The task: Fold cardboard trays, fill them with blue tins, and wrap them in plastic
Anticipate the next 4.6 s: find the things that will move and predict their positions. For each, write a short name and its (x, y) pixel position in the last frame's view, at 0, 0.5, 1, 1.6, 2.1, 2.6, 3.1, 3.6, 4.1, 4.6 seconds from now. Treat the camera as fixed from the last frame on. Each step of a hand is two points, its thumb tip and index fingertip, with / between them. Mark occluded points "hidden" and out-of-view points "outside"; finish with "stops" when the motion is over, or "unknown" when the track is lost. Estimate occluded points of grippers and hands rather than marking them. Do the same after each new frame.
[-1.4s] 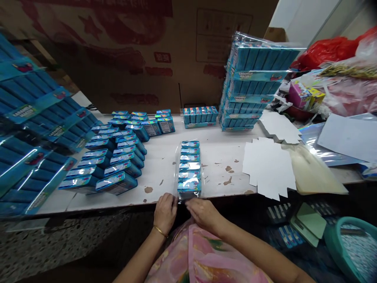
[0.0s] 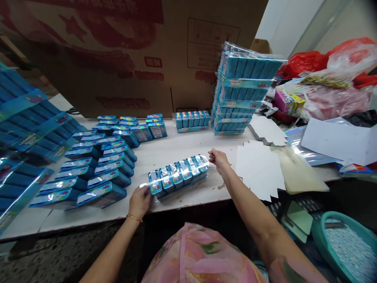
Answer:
plastic-wrapped tray of blue tins: (178, 176) (181, 176) (176, 177) (176, 178) (175, 169) (188, 104) (190, 108) stops
foldable cardboard tray: (260, 167) (260, 167) (260, 167) (260, 167) (260, 167) (260, 167) (260, 167) (258, 163) (195, 176) (197, 172)
left hand: (151, 191)/(154, 188) (154, 197)/(153, 187) (150, 196)/(151, 185) (148, 192)/(151, 187) (146, 158)/(145, 161) (171, 94)/(168, 95) (168, 108)/(167, 105) (188, 190)/(187, 184) (177, 212)/(179, 202) (177, 203)/(182, 197)
right hand: (210, 150)/(209, 155) (205, 172)/(200, 169) (207, 161)/(202, 163) (207, 158)/(205, 163) (201, 144)/(203, 146) (209, 94)/(209, 96) (223, 145)/(225, 135) (259, 188)/(255, 186) (195, 214)/(189, 210) (197, 208)/(191, 206)

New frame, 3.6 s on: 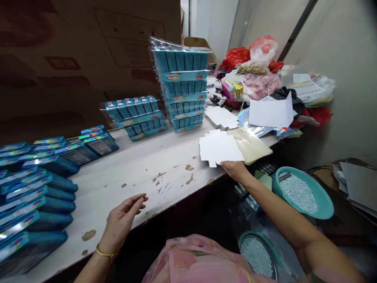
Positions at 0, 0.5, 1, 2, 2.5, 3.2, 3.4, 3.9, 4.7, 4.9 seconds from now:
foldable cardboard tray: (220, 148) (162, 181) (163, 176) (161, 179) (160, 177) (155, 173) (155, 173) (158, 172) (158, 180) (155, 197)
left hand: (143, 199)/(145, 193) (142, 227)/(144, 215) (139, 217)/(145, 209) (158, 205)/(159, 205) (162, 201)/(163, 203) (156, 199)/(160, 198) (157, 197)/(161, 193) (165, 202)/(164, 202) (136, 183)/(129, 174) (134, 184)/(126, 181)
right hand: (220, 169)/(217, 168) (164, 220)/(157, 218) (163, 213)/(157, 213) (174, 195)/(176, 197) (173, 219)/(165, 206) (173, 195)/(165, 185) (172, 194)/(165, 189) (173, 192)/(165, 185) (155, 216)/(155, 218) (154, 244)/(155, 245)

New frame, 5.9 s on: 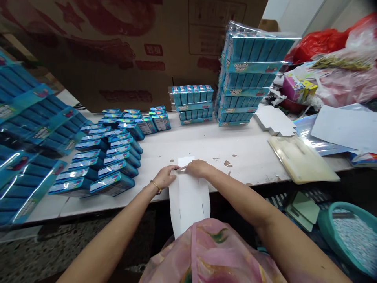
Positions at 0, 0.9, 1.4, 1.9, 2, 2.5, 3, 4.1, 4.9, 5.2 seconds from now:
foldable cardboard tray: (190, 197) (191, 196) (193, 197) (191, 199) (191, 199) (191, 200) (191, 200) (193, 202) (185, 170) (184, 169)
left hand: (175, 175)/(181, 169) (184, 171)/(180, 164) unknown
right hand: (192, 172)/(188, 172) (192, 169)/(195, 158) (191, 161)/(194, 166) (190, 168)/(189, 167) (191, 171)/(188, 169) (191, 174)/(188, 172) (194, 173)/(188, 169) (189, 171)/(187, 169) (207, 166)/(207, 164) (205, 162)/(207, 161)

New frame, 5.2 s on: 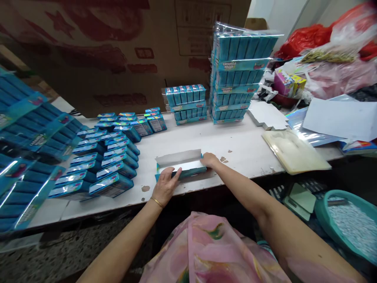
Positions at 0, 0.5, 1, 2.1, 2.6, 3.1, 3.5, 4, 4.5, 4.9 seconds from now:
foldable cardboard tray: (180, 166) (181, 166) (196, 174) (191, 166) (191, 171) (183, 164) (184, 167) stops
bunch of three blue tins: (156, 120) (156, 120) (156, 120) (156, 120) (156, 120) (156, 120) (156, 120) (155, 120) (150, 167) (152, 168)
left hand: (178, 179)/(182, 169) (181, 177)/(175, 179) (175, 172)/(184, 167) (182, 163)/(180, 155) (176, 166)/(178, 166) (176, 170)/(175, 161) (158, 179)/(155, 169) (160, 181)/(155, 167) (160, 179)/(135, 159) (163, 174)/(145, 157)
right hand: (201, 159)/(204, 158) (188, 178)/(189, 174) (203, 157)/(200, 161) (202, 160)/(200, 154) (201, 155)/(198, 154) (186, 162)/(190, 150) (158, 137)/(147, 113) (155, 126)/(146, 109) (157, 179)/(135, 157) (158, 183)/(137, 159)

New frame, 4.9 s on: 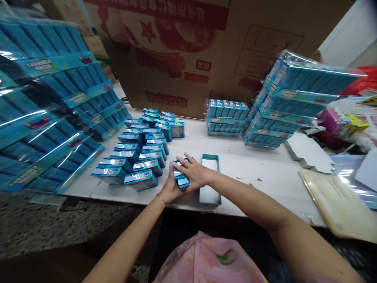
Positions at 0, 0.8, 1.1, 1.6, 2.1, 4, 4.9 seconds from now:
foldable cardboard tray: (210, 181) (210, 181) (210, 184) (210, 184) (208, 186) hidden (212, 200)
bunch of three blue tins: (181, 175) (186, 171) (212, 159) (210, 162) (214, 163) (214, 163) (219, 158)
bunch of three blue tins: (145, 171) (145, 171) (145, 171) (145, 171) (145, 171) (213, 190) (214, 184)
left hand: (191, 185)/(177, 161) (190, 184)/(173, 162) (201, 185)/(198, 170) (200, 185)/(203, 174) (174, 188)/(176, 181) (218, 207)/(206, 170) (207, 171)/(201, 161)
right hand: (186, 193)/(173, 162) (188, 186)/(180, 158) (213, 170)/(210, 143) (210, 176)/(207, 151) (175, 133)/(175, 124) (230, 185)/(226, 174) (209, 194)/(211, 169)

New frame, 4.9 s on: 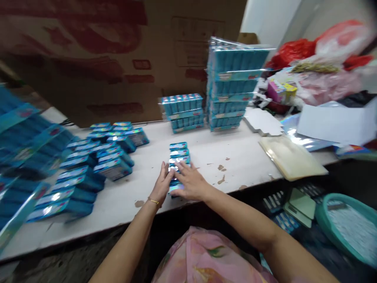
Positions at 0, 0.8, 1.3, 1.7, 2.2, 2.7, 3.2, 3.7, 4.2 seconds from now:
foldable cardboard tray: (180, 195) (186, 198) (190, 199) stops
bunch of three blue tins: (178, 179) (184, 183) (187, 185) stops
clear plastic sleeve: hidden (286, 156) (284, 155) (207, 164) (192, 165) (187, 174) (180, 181) (176, 153) (146, 84)
right hand: (170, 192)/(167, 167) (287, 162)/(287, 163) (294, 159)/(294, 163) (208, 156)/(210, 158) (190, 157)/(194, 156) (190, 170)/(194, 170) (188, 182)/(187, 185) (207, 152)/(206, 155) (192, 104)/(199, 94)

